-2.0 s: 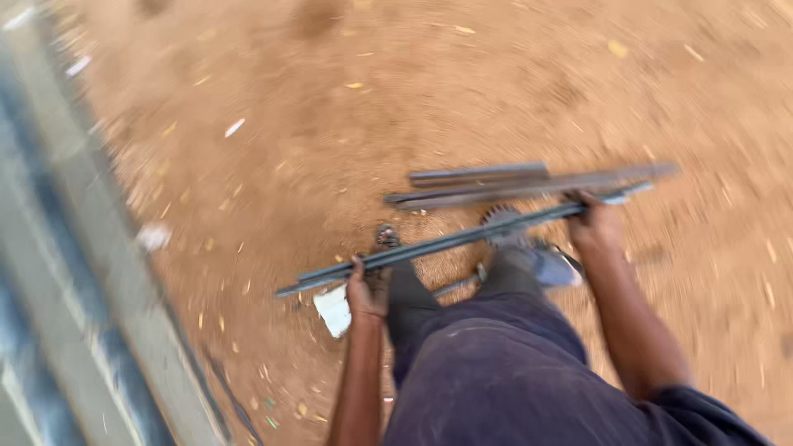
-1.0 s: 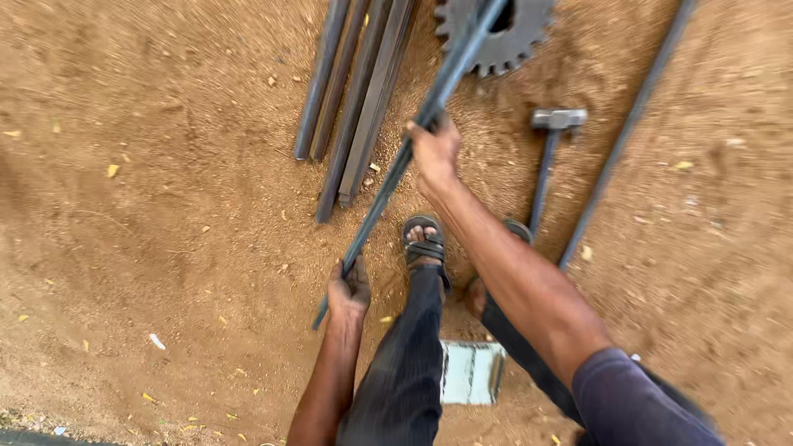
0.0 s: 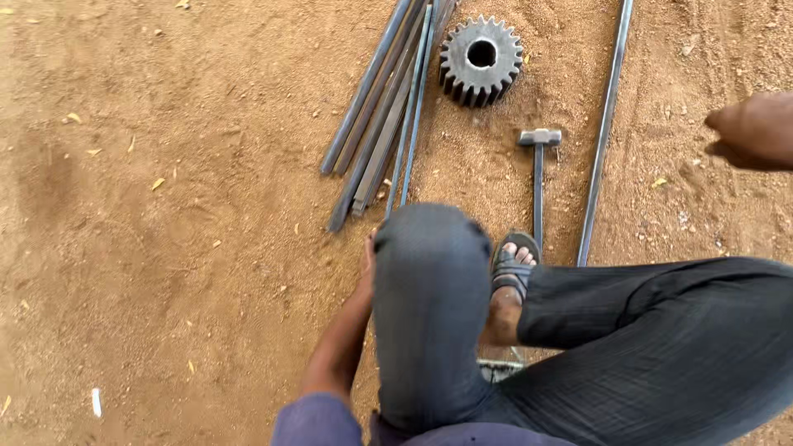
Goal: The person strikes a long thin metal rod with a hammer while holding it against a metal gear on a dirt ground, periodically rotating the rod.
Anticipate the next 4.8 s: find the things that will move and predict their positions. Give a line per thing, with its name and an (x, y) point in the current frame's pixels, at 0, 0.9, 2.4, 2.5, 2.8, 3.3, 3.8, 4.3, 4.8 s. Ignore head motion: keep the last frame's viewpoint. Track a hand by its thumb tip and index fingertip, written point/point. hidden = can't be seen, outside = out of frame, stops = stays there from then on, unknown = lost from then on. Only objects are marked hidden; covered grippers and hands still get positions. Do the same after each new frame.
thin square metal rod: (406, 130) (401, 153) (512, 20) (506, 23) (512, 22) (512, 26) (523, 21) (528, 9) (529, 7)
thin blue-grey metal rod: (418, 109) (432, 61) stops
left hand: (395, 237)/(381, 232) (391, 213)/(396, 235) (489, 63)/(523, 68) (476, 64)/(512, 69) (476, 61)/(511, 69) (479, 61)/(510, 65) (492, 63)/(527, 68) (512, 40)/(550, 26) (511, 32)/(547, 28)
right hand: (694, 162)/(701, 132) (526, 219)/(545, 220) (554, 153)/(562, 160) (693, 149)/(691, 134) (751, 298)/(747, 254) unknown

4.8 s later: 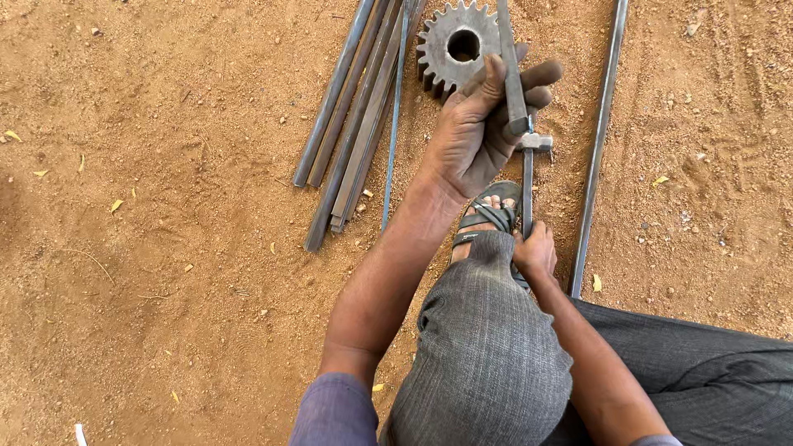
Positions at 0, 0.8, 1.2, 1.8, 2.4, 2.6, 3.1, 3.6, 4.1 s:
thin square metal rod: (506, 31) (503, 42) (499, 43) (497, 43) (471, 89) (466, 69) (472, 31) (479, 14) (485, 11)
metal-handled hammer: (528, 186) (529, 185) (529, 185) (529, 187) (534, 180) (536, 179) (529, 80) (506, 30) (509, 78)
left hand: (487, 62)/(527, 51) (477, 65)/(516, 83) (480, 63)/(521, 53) (485, 69)/(526, 56) (461, 163)/(473, 171) (445, 164)/(446, 170) (444, 99)/(455, 115) (451, 105)/(456, 119) (445, 119)/(452, 141)
right hand: (514, 233)/(533, 228) (517, 236)/(531, 232) (516, 235)/(531, 233) (516, 236)/(529, 234) (527, 206)/(523, 214) (533, 189)/(521, 200) (517, 160)/(524, 165) (504, 91)/(513, 98) (509, 135)/(519, 133)

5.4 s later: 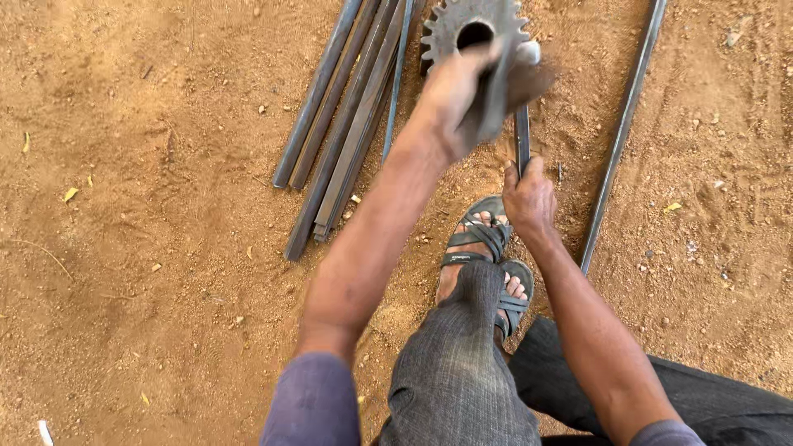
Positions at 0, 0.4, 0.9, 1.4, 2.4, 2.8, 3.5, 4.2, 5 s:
thin square metal rod: (503, 37) (480, 12) (483, 7) (483, 33) (533, 11) (543, 21) (537, 24) (505, 56) (488, 31)
metal-handled hammer: (522, 114) (575, 52) (526, 25) (547, 18) (526, 120) (526, 129) (528, 141) (527, 107) (519, 62)
left hand: (489, 56)/(515, 63) (455, 122)/(455, 131) (444, 145)/(448, 142) (436, 189)/(435, 188) (517, 19)/(577, 30) outside/(593, 4) (520, 6)/(593, 1) (495, 100)/(511, 116) (459, 118)/(462, 129)
right hand: (509, 166)/(523, 173) (540, 130)/(545, 135) (516, 95)/(525, 108) (526, 98)/(535, 102) (516, 165)/(529, 169) (513, 166)/(527, 170) (514, 165)/(527, 171) (517, 167)/(526, 173) (508, 110)/(520, 109)

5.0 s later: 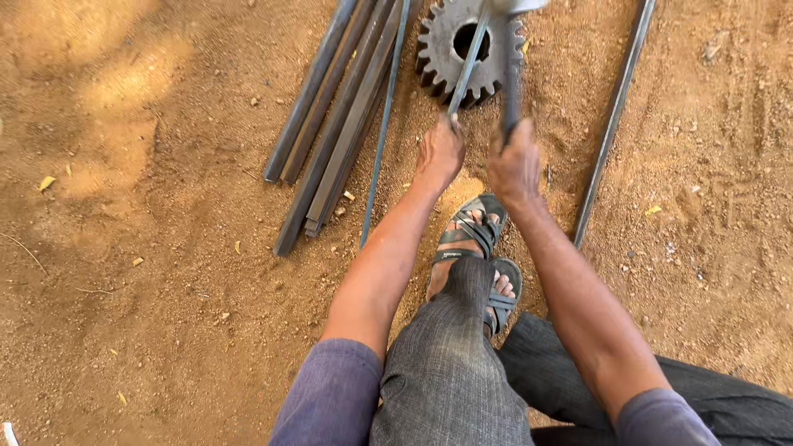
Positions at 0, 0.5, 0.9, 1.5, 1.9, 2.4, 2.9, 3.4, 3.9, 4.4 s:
thin square metal rod: (481, 31) (477, 37) (468, 68) (505, 50) (533, 40) (535, 43) (470, 83) (464, 93) (466, 89) (508, 41)
metal-handled hammer: (512, 62) (499, 54) (506, 56) (511, 106) (510, 136) (512, 152) (511, 114) (600, 62) (524, 77) (519, 108)
left hand: (451, 116)/(454, 127) (434, 159)/(433, 164) (423, 204)/(420, 210) (481, 96)/(516, 101) (513, 20)/(588, 30) (521, 19)/(591, 8) (445, 171)/(454, 183) (421, 195)/(423, 221) (426, 191)/(431, 216) (501, 65)/(521, 88)
right hand: (501, 109)/(511, 108) (494, 112)/(507, 119) (502, 119)/(515, 126) (497, 168)/(510, 166) (498, 173)/(511, 177) (498, 173)/(506, 179) (501, 171)/(510, 180) (540, 110)/(545, 110) (506, 135)/(512, 142) (505, 164)/(514, 170)

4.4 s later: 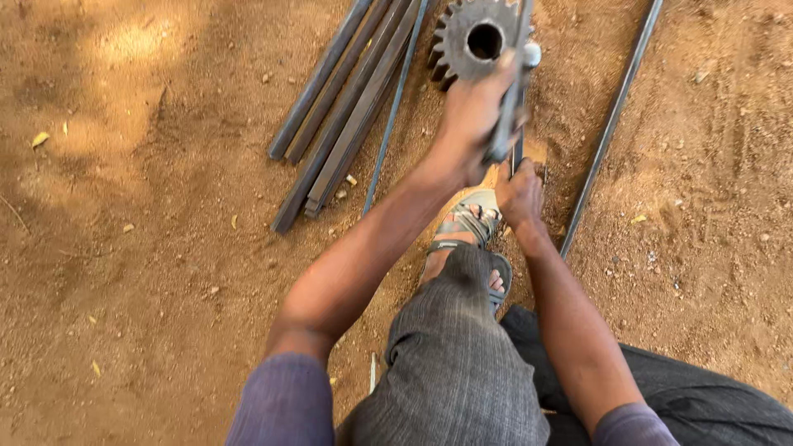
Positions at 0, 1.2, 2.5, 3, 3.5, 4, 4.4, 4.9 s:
thin square metal rod: (522, 37) (492, 73) (453, 127) (515, 68) (515, 76) (485, 104) (449, 149) (450, 152)
metal-handled hammer: (520, 111) (519, 108) (517, 104) (517, 106) (517, 109) (517, 111) (520, 96) (536, 75)
left hand: (513, 59)/(529, 85) (478, 116)/(491, 140) (401, 249)/(403, 256) (505, 83)/(530, 114) (505, 71)/(533, 118) (470, 150)/(471, 190) (399, 267)/(397, 278) (400, 267)/(394, 295)
right hand: (503, 164)/(511, 171) (504, 164)/(516, 164) (508, 159)/(518, 163) (493, 170)/(506, 162) (494, 168)/(503, 165) (505, 167)/(511, 176) (505, 156)/(511, 170) (510, 117)/(514, 121)

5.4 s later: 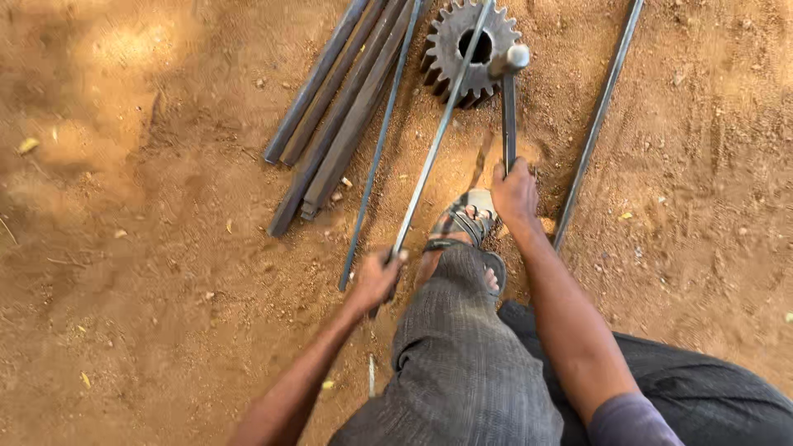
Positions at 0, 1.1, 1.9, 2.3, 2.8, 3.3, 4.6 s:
thin square metal rod: (439, 134) (496, 83) (417, 171) (437, 102) outside (469, 79) (398, 214)
metal-handled hammer: (509, 109) (526, 94) (492, 115) (497, 133) (500, 175) (505, 186) (513, 69)
left hand: (405, 251)/(400, 270) (484, 64)/(521, 73) (409, 221)/(391, 209) (419, 157)/(408, 164) outside (424, 189)/(420, 188) (346, 330)/(348, 346)
right hand: (501, 165)/(507, 170) (488, 177)/(502, 162) (475, 166)/(486, 175) (493, 185)/(498, 195) (490, 215)/(495, 224) (494, 228)/(501, 238) (502, 137)/(504, 150)

